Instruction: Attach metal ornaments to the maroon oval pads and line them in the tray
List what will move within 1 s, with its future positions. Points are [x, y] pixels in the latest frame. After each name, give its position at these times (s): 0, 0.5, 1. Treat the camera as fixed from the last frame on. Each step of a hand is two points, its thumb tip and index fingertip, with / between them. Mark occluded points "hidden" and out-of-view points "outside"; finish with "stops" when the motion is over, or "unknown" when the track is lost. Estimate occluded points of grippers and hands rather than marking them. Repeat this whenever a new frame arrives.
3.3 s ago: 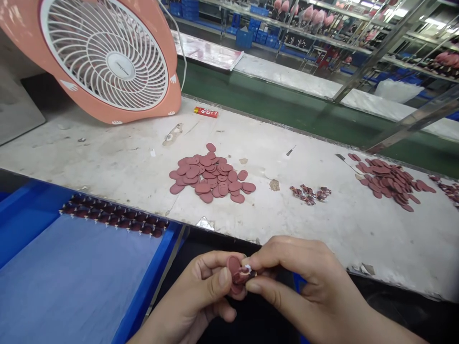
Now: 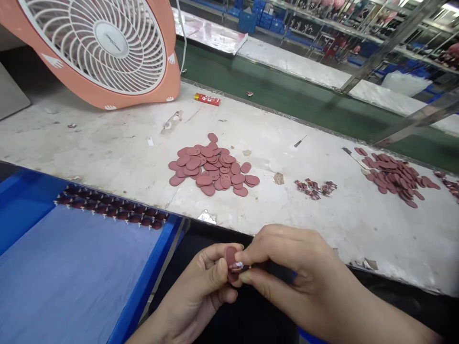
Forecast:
right hand: [246, 272]/[240, 278] [247, 272]/[239, 276] [245, 283]/[238, 261]

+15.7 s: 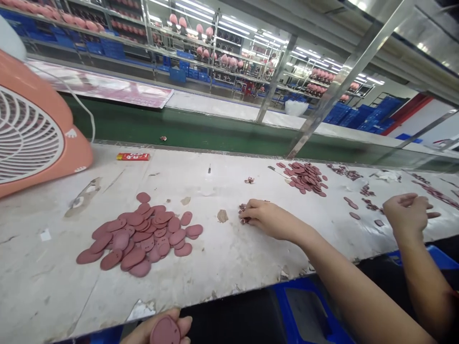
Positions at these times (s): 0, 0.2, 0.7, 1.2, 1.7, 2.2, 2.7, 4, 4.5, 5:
small metal ornament: [242, 210] [245, 209] [242, 283] [232, 328] outside outside outside outside outside outside
right hand: [244, 223]/[243, 220] [245, 221]/[245, 217] [250, 292]/[228, 278] [237, 343]/[230, 320] outside outside outside outside unknown

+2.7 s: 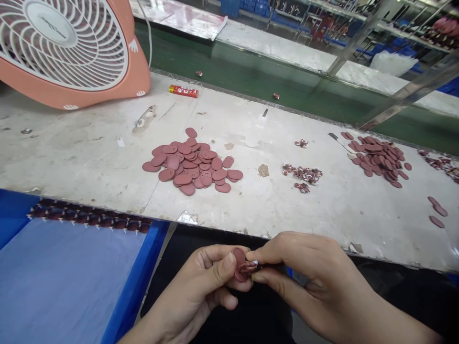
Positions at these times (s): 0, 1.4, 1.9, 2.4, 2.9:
maroon oval pad: [240, 264] [231, 267] [233, 295] [233, 266] [232, 260]
small metal ornament: [249, 267] [237, 274] [238, 277] [239, 281] [237, 264]
left hand: [242, 252]/[251, 265] [233, 257]/[242, 262] [239, 292]/[243, 277] [236, 261]/[247, 266] [235, 251]/[242, 259]
right hand: [259, 272]/[246, 270] [253, 274]/[242, 285] unknown

